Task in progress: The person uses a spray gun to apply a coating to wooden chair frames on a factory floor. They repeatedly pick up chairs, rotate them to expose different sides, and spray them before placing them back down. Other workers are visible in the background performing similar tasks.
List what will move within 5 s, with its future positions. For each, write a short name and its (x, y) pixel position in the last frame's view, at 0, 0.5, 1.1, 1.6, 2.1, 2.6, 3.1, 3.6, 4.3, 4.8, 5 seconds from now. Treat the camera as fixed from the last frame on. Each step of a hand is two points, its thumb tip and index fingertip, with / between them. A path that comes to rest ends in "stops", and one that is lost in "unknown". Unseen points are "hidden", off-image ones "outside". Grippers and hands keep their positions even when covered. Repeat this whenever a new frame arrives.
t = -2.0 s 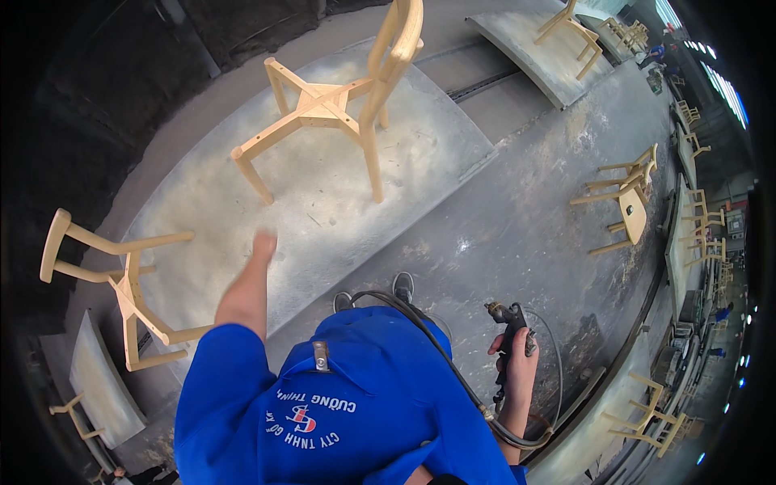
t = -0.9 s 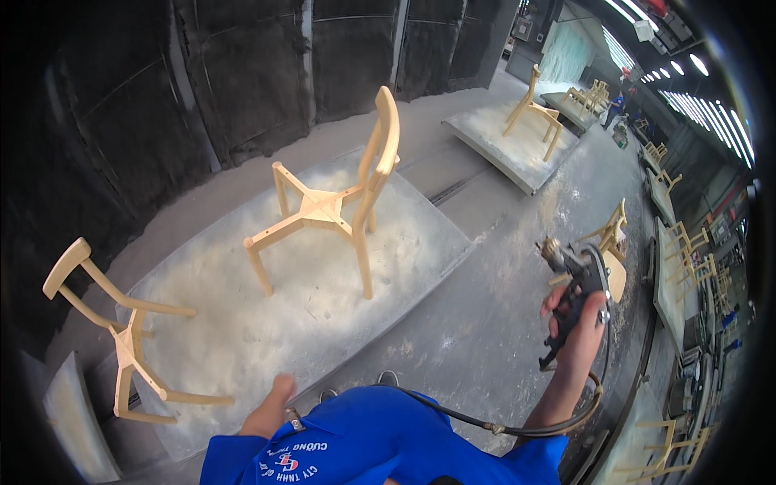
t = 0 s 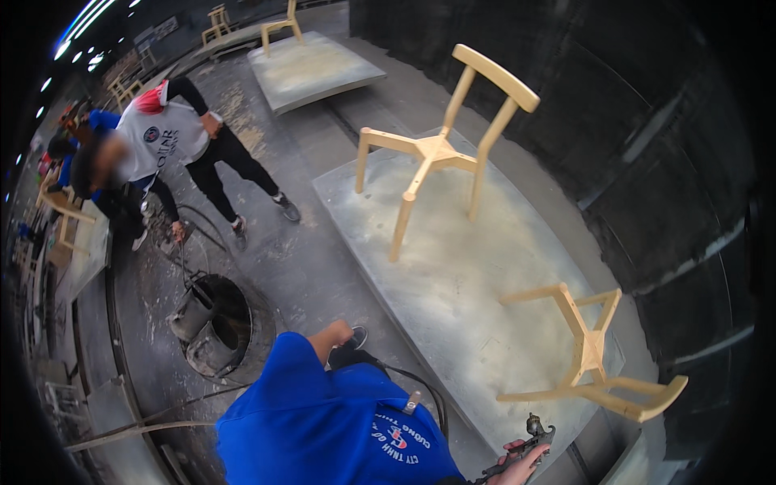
metal spray gun with hose: (526, 445) (496, 364) (472, 306) (458, 294) (450, 285) (441, 270) (431, 275) (395, 269) (381, 250) (378, 245) (376, 243)
left hand: (349, 335)/(346, 340) (332, 305)/(330, 310) (312, 303)/(313, 309) (314, 295)/(314, 302) (315, 289)/(316, 295) (310, 293)/(310, 299) (310, 293)/(311, 300) (309, 289)/(310, 295) (307, 287)/(308, 294) stops
right hand: (557, 442)/(544, 431) (521, 341)/(506, 343) (484, 277)/(474, 287) (474, 268)/(466, 281) (464, 256)/(458, 272) (454, 251)/(449, 268) (440, 262)/(437, 277) (397, 260)/(395, 278) (382, 245)/(381, 262) unknown

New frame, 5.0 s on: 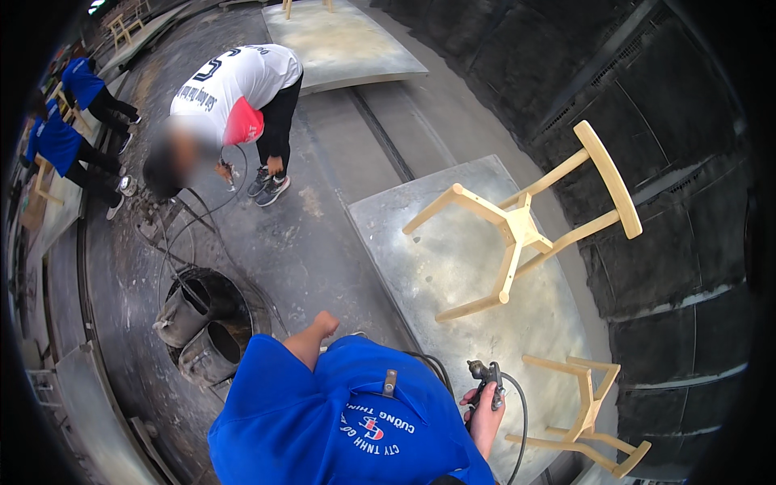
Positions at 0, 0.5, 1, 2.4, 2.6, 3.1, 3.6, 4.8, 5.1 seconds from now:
metal spray gun with hose: (487, 380) (485, 372) (483, 365) (475, 346) (474, 342) (474, 338) (469, 333) (461, 317) (459, 315)
left hand: (334, 323)/(334, 329) (331, 321)/(332, 327) (332, 318)/(332, 325) (327, 313)/(329, 320) (327, 312)/(329, 318) (327, 309)/(328, 316) (324, 308)/(326, 315) (322, 301)/(323, 308) (322, 300)/(323, 307)
right hand: (493, 381)/(481, 387) (490, 374)/(478, 379) (489, 366)/(477, 371) (480, 347)/(469, 354) (480, 343)/(468, 351) (478, 338)/(467, 346) (474, 334)/(462, 344) (465, 318)/(455, 328) (463, 317)/(452, 327)

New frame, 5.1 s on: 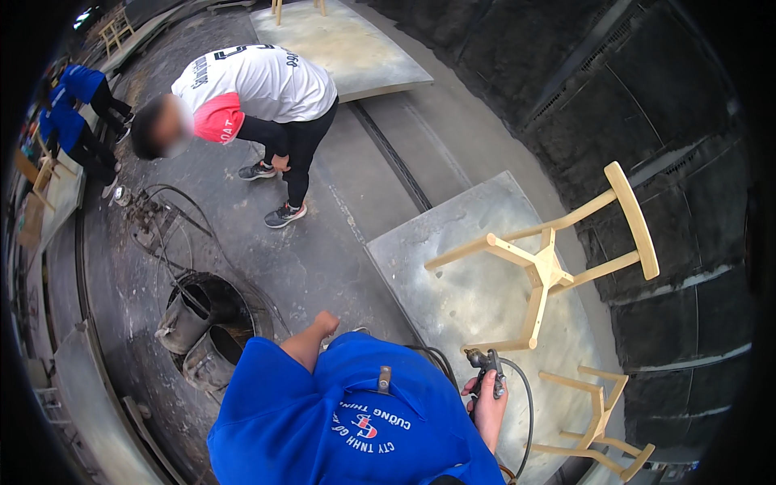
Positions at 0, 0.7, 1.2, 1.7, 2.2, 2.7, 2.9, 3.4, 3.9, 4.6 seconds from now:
metal spray gun with hose: (487, 366) (481, 360) (477, 351) (476, 344) (471, 341) (468, 335) (466, 334) (475, 332) (516, 375) (530, 422)
left hand: (334, 322)/(335, 329) (330, 319)/(331, 324) (327, 316)/(328, 321) (327, 312)/(328, 317) (325, 311)/(326, 317) (324, 307)/(324, 313) (323, 306)/(323, 312) (316, 298)/(314, 301) (355, 268)/(351, 275) (480, 253)/(478, 235)
right hand: (492, 370)/(479, 377) (485, 363)/(473, 371) (482, 354)/(470, 362) (482, 346)/(470, 355) (476, 342)/(464, 352) (473, 337)/(460, 347) (471, 337)/(458, 347) (477, 333)/(465, 339) (522, 376)/(507, 373) (542, 427)/(526, 420)

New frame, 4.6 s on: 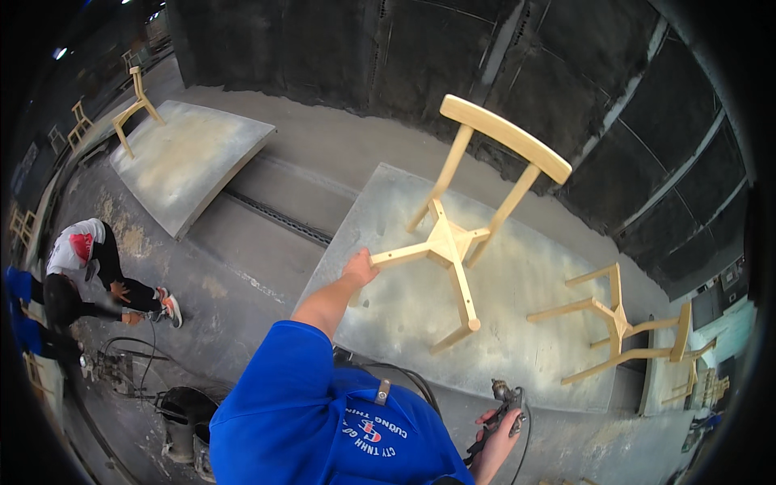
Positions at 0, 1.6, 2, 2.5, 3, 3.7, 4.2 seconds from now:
metal spray gun with hose: (506, 406) (484, 405) (485, 408) (475, 420) (487, 418) (517, 475) (514, 468)
light wooden chair frame: (449, 240) (465, 208) (467, 213) (472, 228) (449, 250) (499, 259) (483, 250)
left hand: (377, 271)/(367, 255) (416, 255)/(413, 246) (419, 264)/(414, 255) (429, 236)/(431, 262) (390, 271)/(384, 291) (468, 179)/(468, 160) (419, 143)/(428, 122)
right hand: (519, 406)/(502, 405) (491, 420)/(479, 398) (488, 420)/(486, 403) (463, 425)/(476, 415) (482, 421)/(488, 412) outside/(501, 474) (521, 477)/(508, 462)

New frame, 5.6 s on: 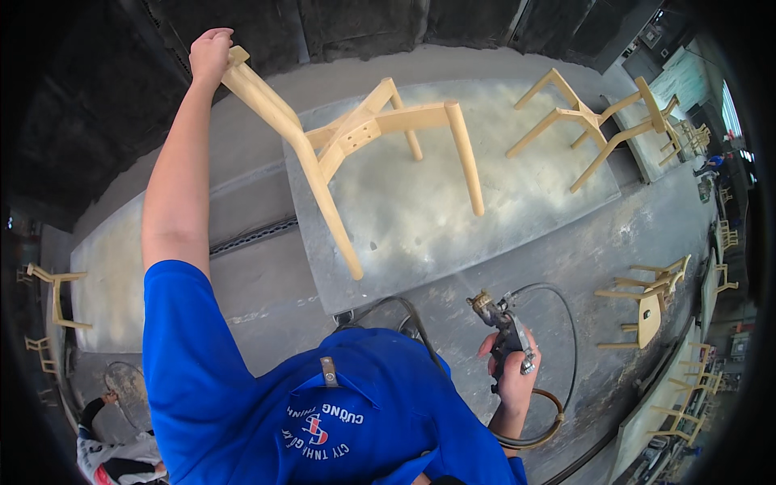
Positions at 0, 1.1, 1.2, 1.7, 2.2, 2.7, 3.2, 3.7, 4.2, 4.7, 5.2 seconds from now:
metal spray gun with hose: (504, 330) (550, 329) (561, 330) (556, 328) (531, 327) (516, 335) (511, 354) (536, 347) (538, 346) (518, 335) (522, 354)
light wooden chair frame: (349, 133) (343, 131) (348, 129) (349, 132) (358, 126) (364, 123) (373, 127) (393, 116) (412, 122) (431, 132) (419, 127)
left hand: (222, 37)/(230, 32) (204, 62)/(211, 59) (200, 67)/(207, 63) (188, 82)/(194, 77) (210, 65)/(216, 62) (219, 68)/(222, 65) (242, 55)/(242, 53) (308, 32)/(299, 44) (358, 38)/(346, 55) (387, 40)/(364, 50) (329, 94)/(304, 94)
right hand: (517, 351)/(502, 316) (561, 364)/(554, 310) (577, 365)/(562, 311) (565, 333)/(549, 325) (558, 343)/(519, 330) (534, 338)/(505, 344) (520, 352)/(502, 358) (568, 376)/(529, 335) (563, 380)/(533, 325) (524, 339)/(507, 340) (534, 359)/(515, 353)

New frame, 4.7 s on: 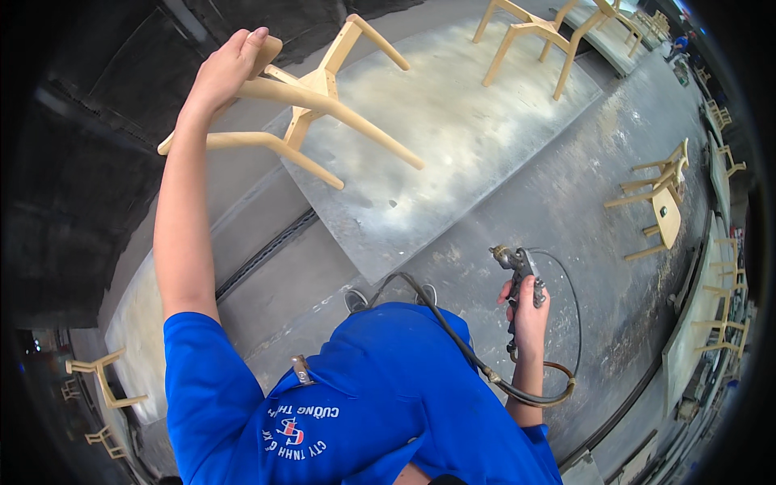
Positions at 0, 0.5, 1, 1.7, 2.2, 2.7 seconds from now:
metal spray gun with hose: (521, 270) (534, 290) (538, 281) (528, 276) (560, 310) (514, 320)
light wooden chair frame: (315, 92) (323, 93) (354, 82) (385, 63) (360, 74) (360, 74)
left hand: (264, 29)/(256, 47) (242, 100)/(224, 110) (376, 27)/(360, 25) (361, 39)/(339, 45) (288, 180)/(294, 192) (317, 301)/(319, 306)
right hand: (528, 273)/(512, 279) (548, 292)/(526, 290) (555, 294)/(530, 282) (537, 289)/(524, 266) (571, 368)/(560, 290) (517, 398)/(520, 299)

